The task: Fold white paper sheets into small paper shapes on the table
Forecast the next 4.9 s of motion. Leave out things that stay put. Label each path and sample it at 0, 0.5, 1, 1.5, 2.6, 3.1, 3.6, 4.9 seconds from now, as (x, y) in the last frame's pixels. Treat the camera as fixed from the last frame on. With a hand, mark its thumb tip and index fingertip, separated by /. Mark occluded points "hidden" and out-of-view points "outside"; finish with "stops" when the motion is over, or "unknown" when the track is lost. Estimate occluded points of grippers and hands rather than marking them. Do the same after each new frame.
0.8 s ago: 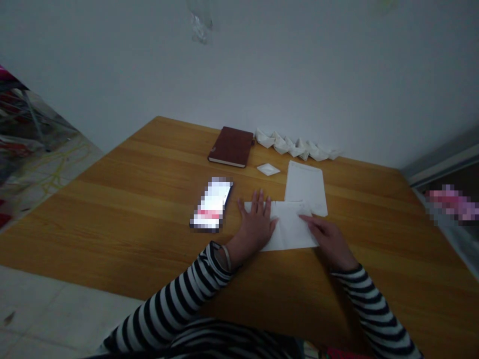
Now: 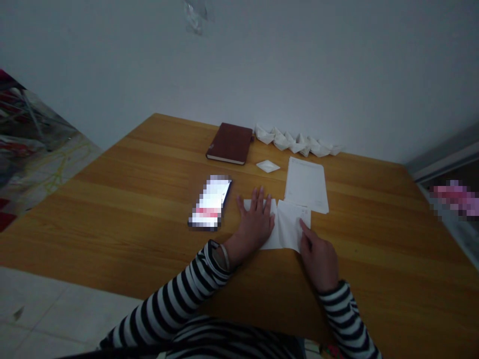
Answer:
white paper half-sheet: (260, 223) (262, 223) (262, 223) (263, 224) (252, 208) (251, 192) stops
white paper half-sheet: (293, 225) (298, 229) (303, 233) (328, 230) (304, 191) stops
left hand: (273, 216)/(270, 197) (273, 215)/(271, 197) (273, 215)/(270, 196) (258, 194)/(254, 179) (248, 203)/(268, 186) (279, 194)/(289, 183) (291, 188)/(287, 181) (293, 196)/(296, 180)
right hand: (305, 237)/(301, 222) (309, 244)/(306, 226) (314, 246)/(314, 230) (350, 238)/(354, 218) (288, 198)/(288, 190) (288, 197)/(286, 191) (287, 196)/(289, 188) (325, 191)/(327, 185)

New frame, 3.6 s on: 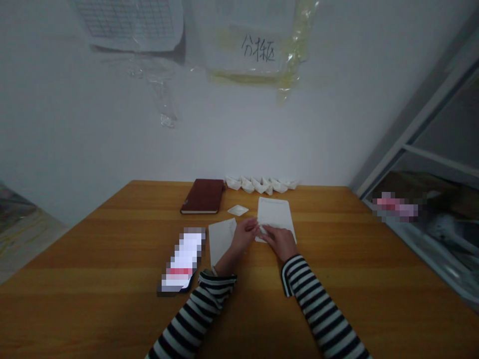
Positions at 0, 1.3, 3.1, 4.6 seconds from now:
white paper half-sheet: (274, 223) (276, 225) (271, 211) hidden
left hand: (262, 227)/(259, 221) (267, 234)/(266, 219) (277, 220)/(273, 234) (284, 231)/(277, 236)
right hand: (262, 236)/(263, 227) (293, 223)/(295, 217) (275, 222)/(271, 227) (279, 228)/(292, 214)

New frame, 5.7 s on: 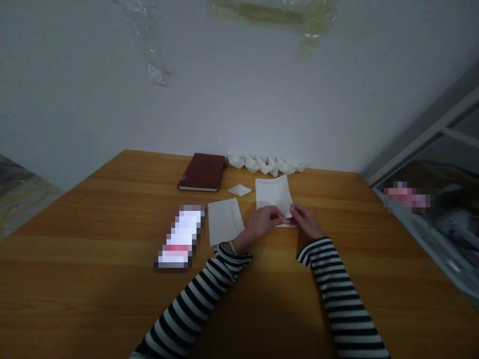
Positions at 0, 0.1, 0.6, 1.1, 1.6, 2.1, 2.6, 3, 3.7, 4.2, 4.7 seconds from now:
full white notebook sheet: (274, 196) (273, 196) (274, 198) (273, 197) (273, 198) (275, 198) (264, 197) (246, 229) (249, 223) (254, 227) (255, 229)
left hand: (286, 221)/(282, 219) (287, 222)/(282, 219) (284, 226)/(283, 214) (284, 227)/(284, 213) (284, 226)/(283, 214) (288, 223)/(283, 212) (252, 197)/(254, 191) (236, 228)/(242, 221) (233, 218)/(226, 206) (237, 222)/(239, 214) (234, 221)/(241, 220)
right hand: (290, 208)/(290, 216) (290, 210)/(289, 214) (285, 220)/(289, 213) (285, 218)/(289, 212) (286, 215)/(289, 211) (293, 204)/(293, 218) (286, 215)/(281, 207) (262, 243)/(258, 220) (260, 233)/(255, 230) (262, 232)/(259, 229) (262, 234)/(260, 235)

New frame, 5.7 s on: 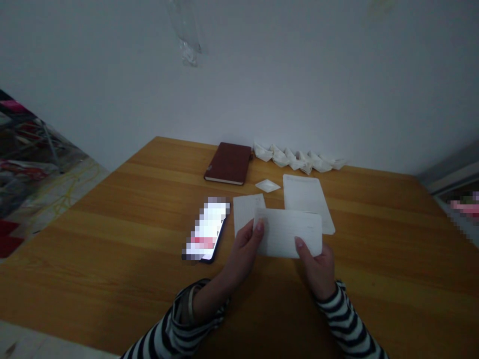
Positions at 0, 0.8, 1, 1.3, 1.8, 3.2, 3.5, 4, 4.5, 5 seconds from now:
full white notebook sheet: (289, 233) (285, 231) (283, 231) (282, 230) (284, 231) (278, 225) (281, 225) (280, 227) (278, 242) (272, 258)
left hand: (265, 222)/(270, 232) (260, 221)/(267, 227) (260, 220)/(267, 224) (260, 219)/(266, 222) (260, 219)/(268, 226) (263, 221)/(260, 234) (262, 223)/(265, 208) (265, 252)/(272, 226) (263, 234)/(253, 195) (268, 236)/(263, 251)
right hand: (296, 240)/(292, 240) (310, 233)/(317, 243) (309, 233)/(318, 231) (308, 233)/(314, 223) (307, 233)/(307, 228) (302, 243)/(298, 218) (305, 242)/(300, 216) (305, 243)/(300, 217) (306, 250)/(295, 225) (303, 261)/(287, 235)

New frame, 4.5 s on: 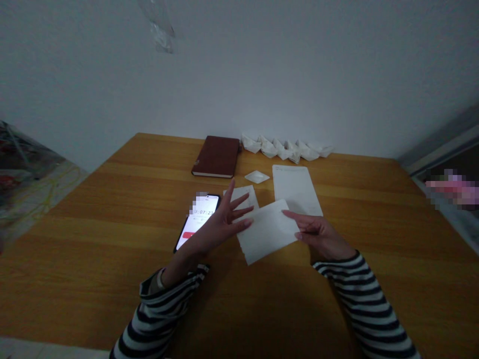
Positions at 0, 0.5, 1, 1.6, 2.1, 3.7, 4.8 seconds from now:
full white notebook sheet: (268, 230) (263, 246) (272, 221) (265, 220) (279, 236) (266, 221) (275, 238)
left hand: (252, 224)/(242, 187) (258, 226)/(254, 240) (256, 215)/(254, 226) (251, 209)/(245, 226) (267, 220)/(254, 239) (252, 209)/(244, 228) (261, 218)/(254, 200)
right hand: (295, 236)/(284, 213) (292, 246)/(277, 223) (271, 229)/(269, 224) (277, 225)/(265, 221) (293, 218)/(281, 221) unknown

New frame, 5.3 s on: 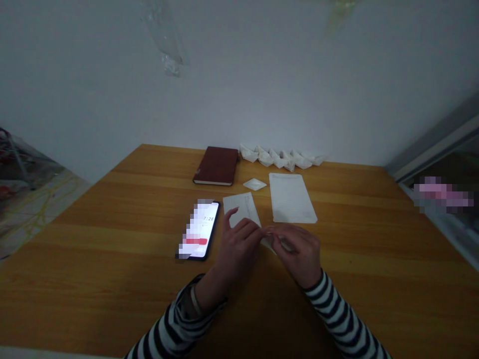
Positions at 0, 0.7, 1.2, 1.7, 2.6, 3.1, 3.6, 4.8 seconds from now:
full white notebook sheet: (269, 241) (266, 224) (279, 296) (270, 252) (269, 250) (260, 214) (264, 232) (266, 256)
left hand: (259, 234)/(268, 235) (253, 225)/(258, 225) (275, 243)/(272, 249) (265, 230)/(261, 235) (259, 229)/(262, 234) (242, 216)/(244, 220) (256, 228)/(259, 232) (262, 225)/(260, 230)
right hand: (276, 238)/(265, 234) (284, 229)/(278, 219) (279, 242)/(276, 247) (279, 229)/(275, 228) (274, 234)/(270, 234) (288, 223)/(284, 216) (280, 232)/(277, 232) (272, 236)/(266, 236)

